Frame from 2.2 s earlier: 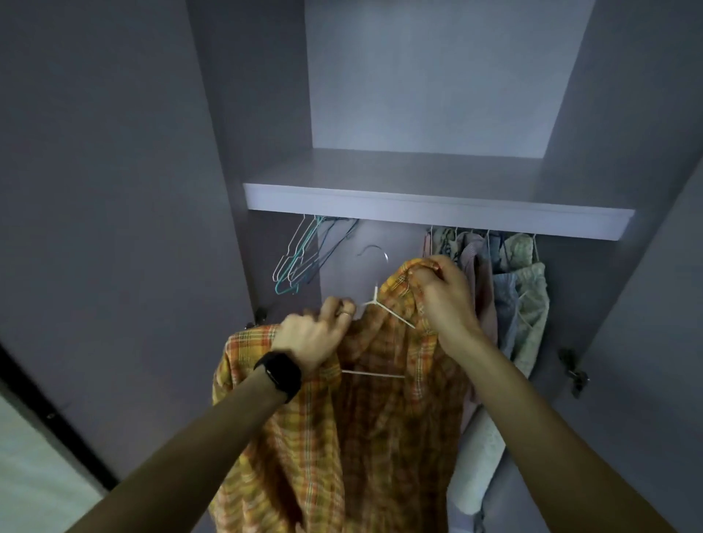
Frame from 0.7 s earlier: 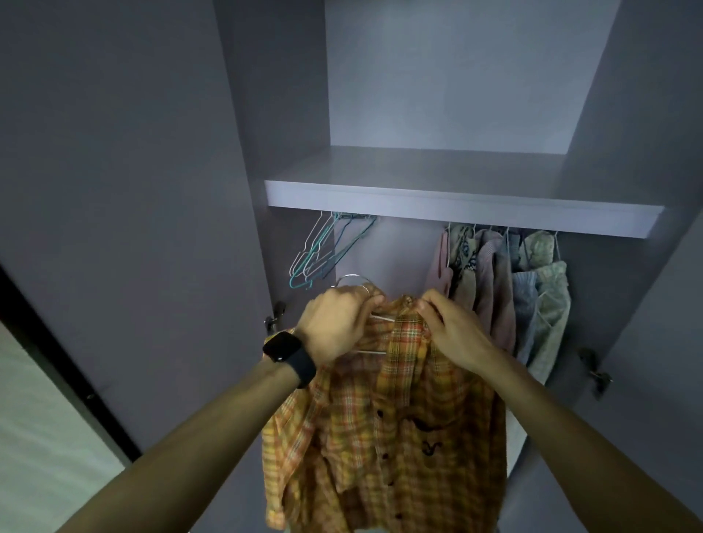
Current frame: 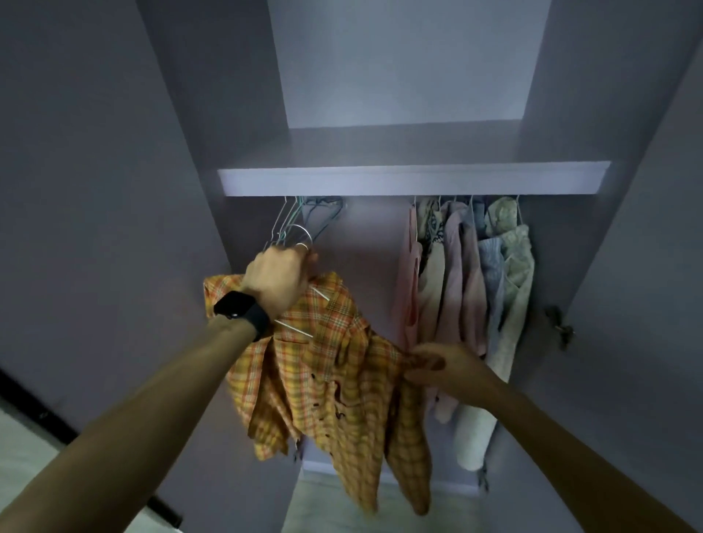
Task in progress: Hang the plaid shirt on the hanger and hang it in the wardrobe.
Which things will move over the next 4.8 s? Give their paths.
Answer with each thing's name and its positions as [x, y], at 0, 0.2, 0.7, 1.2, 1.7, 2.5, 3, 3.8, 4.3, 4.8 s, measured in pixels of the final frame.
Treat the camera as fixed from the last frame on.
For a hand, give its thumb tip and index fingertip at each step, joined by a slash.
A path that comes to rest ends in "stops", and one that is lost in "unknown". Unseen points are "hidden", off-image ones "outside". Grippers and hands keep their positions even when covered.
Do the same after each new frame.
yellow plaid shirt: [330, 379] [327, 387] [351, 395] [361, 410] [372, 415] [388, 398] [382, 398] [383, 393] [392, 383] [359, 360]
white wire hanger: [308, 291] [302, 290] [341, 304] [349, 324] [355, 327] [386, 301] [386, 296] [389, 293] [389, 285] [360, 262]
left hand: [313, 252]/[305, 255] [300, 258]/[296, 256] [344, 267]/[341, 267] [339, 289]/[341, 285] [353, 287]/[349, 291] [344, 307]/[339, 309] [363, 302]/[364, 294] [381, 291]/[380, 296] [381, 281]/[381, 283] [321, 254]/[326, 238]
right hand: [407, 373]/[407, 368] [415, 364]/[428, 375] [392, 327]/[395, 310] [393, 330]/[398, 341] [390, 315]/[402, 341] [410, 304]/[411, 314] [411, 300]/[407, 310] [431, 307]/[428, 308] [423, 302]/[418, 295] [393, 292]/[395, 293]

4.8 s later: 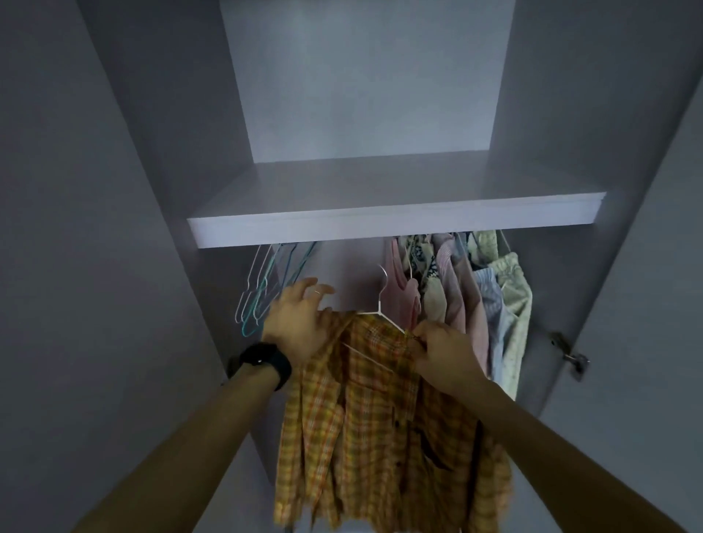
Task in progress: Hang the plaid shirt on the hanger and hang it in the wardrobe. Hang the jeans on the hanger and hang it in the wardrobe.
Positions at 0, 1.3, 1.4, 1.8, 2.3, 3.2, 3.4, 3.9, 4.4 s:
yellow plaid shirt: [384, 429] [373, 315] [372, 318] [381, 330] stops
white wire hanger: [379, 316] [376, 242] [376, 242] [374, 241] [374, 241] hidden hidden hidden hidden
left hand: [327, 309]/[330, 288] [308, 241]/[303, 213] [307, 240]/[303, 214] [317, 245]/[301, 206] [481, 483]/[487, 428] unknown
right hand: [414, 344]/[415, 344] [384, 261]/[389, 260] [384, 267]/[389, 266] [392, 306]/[396, 297] outside/[555, 514] unknown

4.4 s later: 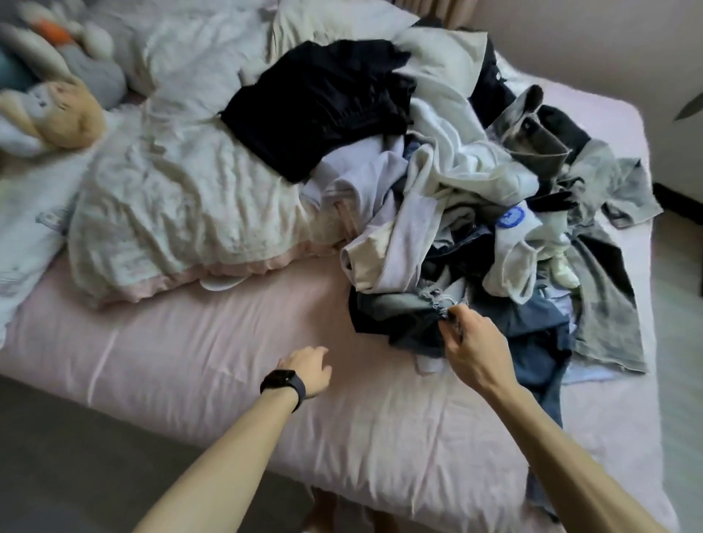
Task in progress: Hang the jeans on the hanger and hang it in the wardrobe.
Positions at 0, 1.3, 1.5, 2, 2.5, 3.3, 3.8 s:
frayed blue denim garment: [423, 319] hidden hidden outside [479, 66] hidden hidden

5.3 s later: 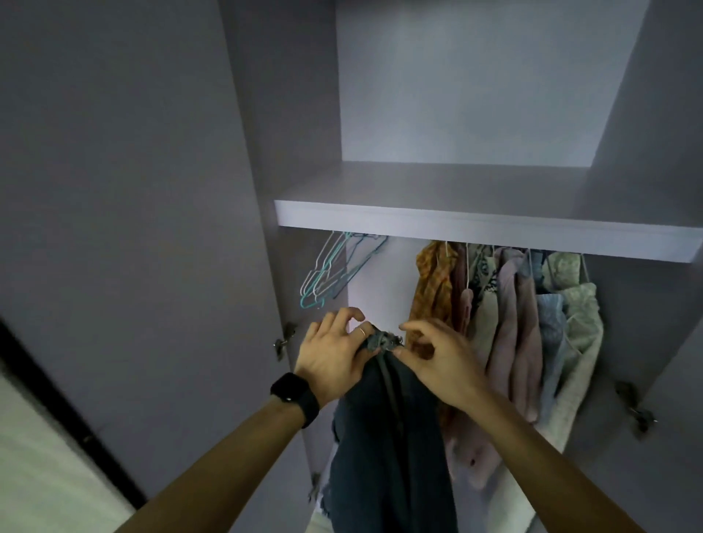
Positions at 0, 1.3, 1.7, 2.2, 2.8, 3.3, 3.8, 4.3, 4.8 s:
frayed blue denim garment: [390, 445] [274, 361] [273, 376] [272, 381] [274, 367] [274, 362] [326, 362] [359, 337] [343, 341]
blue wire hanger: [357, 264] [360, 254] [382, 255] [370, 262] [368, 262] [367, 267] [359, 269] [367, 266] [357, 266]
white wire hanger: hidden [339, 264] [339, 264] [339, 264] [339, 264] [339, 264] [339, 264] [353, 257] [347, 260]
left hand: [373, 346]/[369, 332] [270, 295]/[278, 271] [268, 296]/[273, 281] [270, 293]/[275, 275] [271, 297]/[278, 271] [271, 296]/[278, 271] [327, 323]/[331, 311] [351, 294]/[352, 287] [339, 303]/[344, 290]
right hand: [395, 350]/[397, 329] [361, 261]/[365, 270] [402, 258]/[404, 272] [381, 271]/[387, 276] [373, 274]/[375, 278] [378, 276]/[373, 282] [374, 275]/[367, 288] [381, 277]/[378, 291] [378, 274]/[376, 287]

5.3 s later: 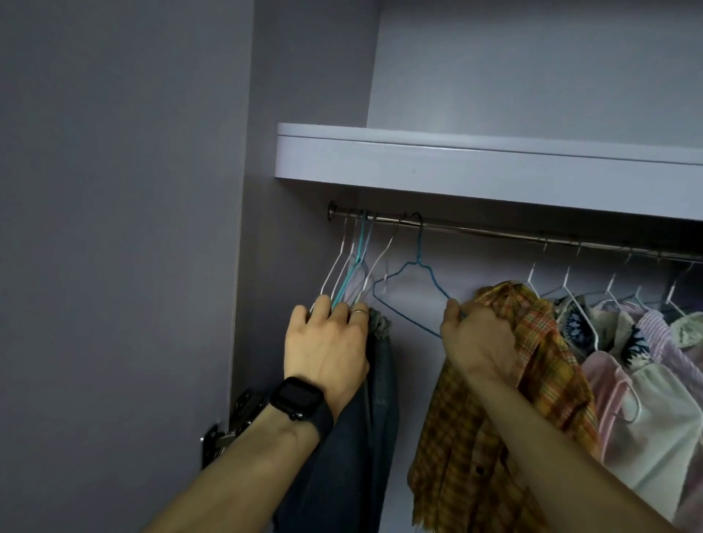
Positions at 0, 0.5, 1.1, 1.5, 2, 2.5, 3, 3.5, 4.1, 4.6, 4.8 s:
frayed blue denim garment: [349, 451] [377, 445] [363, 471] [372, 478] [381, 482] outside outside [416, 510] outside hidden hidden
blue wire hanger: [417, 295] [448, 289] [452, 298] [456, 294] [460, 273] [445, 394] [444, 435] [491, 378] [643, 374] outside outside
white wire hanger: [373, 277] [402, 270] [399, 285] [400, 285] [395, 292] [402, 375] [393, 342] [413, 264] [416, 279] stops
left hand: [352, 335]/[354, 309] [363, 328]/[367, 313] [359, 359]/[361, 338] [367, 355]/[368, 337] [378, 345]/[380, 330] [331, 460]/[338, 432] [332, 400]/[340, 371] [394, 305]/[389, 299] [415, 353]/[399, 350] outside outside
right hand: [456, 298]/[456, 323] [490, 292]/[485, 312] [503, 305]/[497, 331] [505, 295]/[498, 321] [498, 274]/[493, 297] [491, 405]/[490, 432] [483, 453]/[478, 468] [524, 396]/[532, 428] outside unknown

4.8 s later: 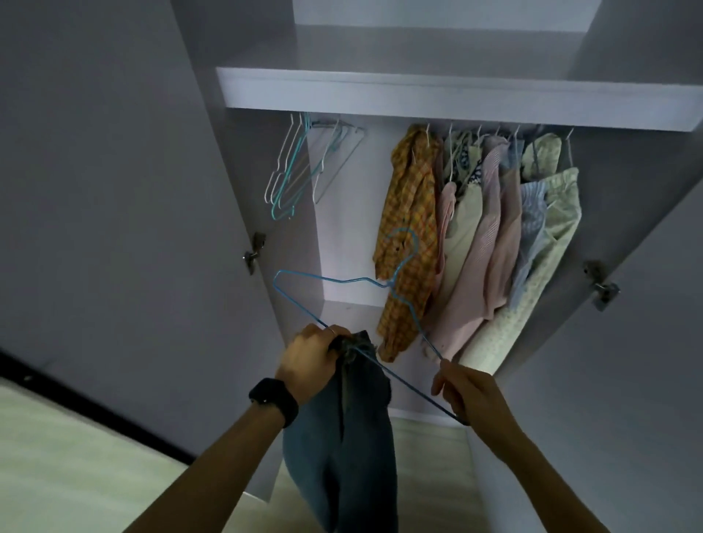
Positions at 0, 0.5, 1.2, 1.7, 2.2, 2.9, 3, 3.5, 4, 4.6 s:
frayed blue denim garment: [346, 434] [338, 407] [358, 412] [370, 343] [396, 333] [358, 366] [354, 361] [369, 370] [376, 366] [380, 377]
blue wire hanger: [373, 316] [373, 341] [399, 352] [431, 260] [484, 248] [505, 355] [505, 367] [489, 338] [487, 335] [504, 353]
left hand: [335, 345]/[350, 335] [326, 366]/[344, 347] [344, 304]/[335, 293] [296, 301]/[297, 291] [306, 258]/[306, 250] [371, 284]/[365, 281] [370, 288]/[365, 286] [366, 276]/[359, 279] [377, 271]/[365, 270] [388, 287]/[374, 284]
right hand: [439, 369]/[437, 396] [403, 334]/[393, 353] [346, 324]/[358, 336] [434, 272]/[436, 284] [483, 251]/[489, 268] [500, 324]/[500, 351] [494, 334]/[489, 357] [478, 294]/[474, 324] [483, 294]/[478, 326] [485, 308]/[509, 350]

